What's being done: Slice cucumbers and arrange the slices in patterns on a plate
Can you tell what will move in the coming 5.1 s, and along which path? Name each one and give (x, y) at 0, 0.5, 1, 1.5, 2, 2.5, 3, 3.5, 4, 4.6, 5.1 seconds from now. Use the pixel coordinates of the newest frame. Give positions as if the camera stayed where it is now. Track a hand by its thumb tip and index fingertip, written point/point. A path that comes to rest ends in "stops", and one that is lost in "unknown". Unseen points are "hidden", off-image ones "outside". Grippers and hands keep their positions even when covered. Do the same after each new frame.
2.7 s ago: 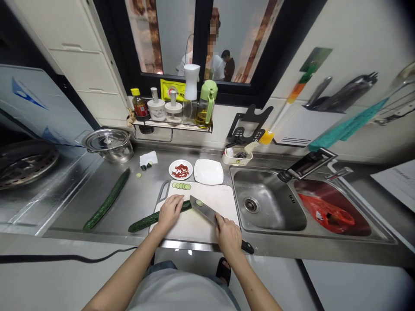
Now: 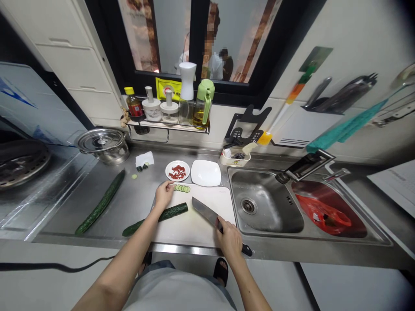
kitchen knife with black handle: (213, 218) (207, 215) (204, 211) (195, 212) (193, 213) (192, 214) (195, 222) (193, 220) (194, 223) (194, 225) (191, 218)
left hand: (173, 185)/(174, 182) (177, 205)/(178, 204) (181, 208)/(182, 205) (182, 209)/(186, 205) stops
right hand: (221, 228)/(218, 217) (213, 221)/(211, 216) (206, 217)/(205, 216) (198, 218)/(198, 220) (196, 219)/(195, 219) (196, 221)/(195, 220) (200, 231)/(198, 231) (199, 228)/(196, 228) (200, 232)/(197, 231) (200, 233)/(197, 232) (197, 227)/(195, 226)

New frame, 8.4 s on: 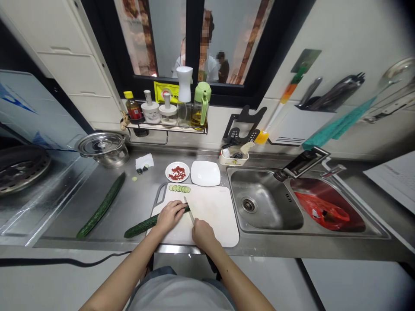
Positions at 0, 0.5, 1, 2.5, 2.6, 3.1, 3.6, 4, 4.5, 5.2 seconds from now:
kitchen knife with black handle: (192, 218) (192, 217) (192, 219) (195, 227) (195, 226) (192, 220) (193, 223) (198, 231) (207, 223) (209, 219)
left hand: (183, 209)/(187, 206) (183, 209)/(187, 206) (183, 210)/(187, 206) (183, 209)/(187, 206) (183, 209)/(187, 206) (183, 209)/(187, 206) (183, 209)/(187, 206) (183, 209)/(187, 206) (182, 209)/(185, 204) (192, 208)/(193, 202)
right hand: (198, 226)/(195, 225) (198, 226)/(195, 225) (197, 227)/(194, 225) (201, 235)/(198, 234) (201, 237)/(198, 235) (198, 228)/(195, 227) (200, 232)/(197, 230) (205, 239)/(201, 238) (214, 229)/(211, 224) (216, 227)/(213, 213)

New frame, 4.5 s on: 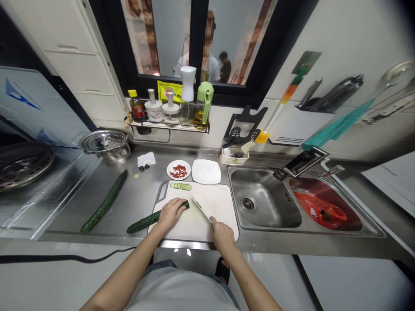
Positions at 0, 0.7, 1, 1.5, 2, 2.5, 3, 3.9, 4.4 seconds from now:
kitchen knife with black handle: (208, 219) (210, 216) (212, 216) (217, 215) (217, 215) (215, 215) (215, 212) (209, 206) (197, 207)
thin cucumber slice: (198, 204) (194, 203) (197, 203) (193, 194) (191, 189) stops
left hand: (184, 206)/(187, 201) (193, 204)/(195, 199) (196, 204)/(197, 201) (189, 192)/(191, 190) (188, 186)/(189, 184) (190, 189)/(190, 187) (190, 189)/(190, 186) (177, 201)/(178, 200) (185, 206)/(187, 203)
right hand: (215, 226)/(211, 221) (216, 223)/(213, 210) (218, 224)/(216, 211) (223, 225)/(223, 214) (223, 226)/(223, 214) (221, 225)/(220, 213) (220, 220)/(219, 211) (212, 211)/(210, 214) (201, 211)/(200, 215)

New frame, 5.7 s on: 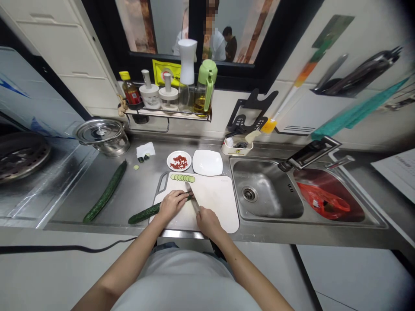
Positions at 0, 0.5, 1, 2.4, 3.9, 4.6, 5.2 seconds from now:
right hand: (200, 212)/(199, 214) (204, 221)/(202, 221) (202, 217)/(200, 218) (201, 217)/(199, 218) (197, 210)/(195, 210) (200, 216)/(198, 217) (196, 207)/(194, 207)

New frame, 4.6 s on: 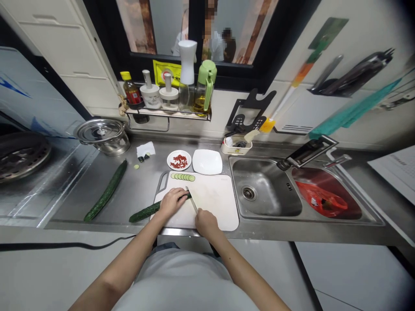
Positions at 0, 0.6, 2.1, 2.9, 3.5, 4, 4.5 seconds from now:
kitchen knife with black handle: (195, 208) (192, 200) (198, 213) (211, 212) (212, 209) (213, 210) (217, 209)
thin cucumber slice: hidden hidden hidden (200, 198) (197, 198) (197, 194) (195, 180)
left hand: (186, 196)/(189, 193) (186, 196)/(189, 193) (186, 196)/(189, 193) (186, 195)/(188, 191) (196, 198)/(197, 194) (195, 192)/(195, 192) (192, 179)/(193, 178)
right hand: (200, 214)/(198, 215) (196, 205)/(194, 205) (204, 222)/(202, 222) (217, 218)/(214, 216) (218, 217)/(216, 204) (220, 218)/(219, 207) (225, 218)/(222, 209)

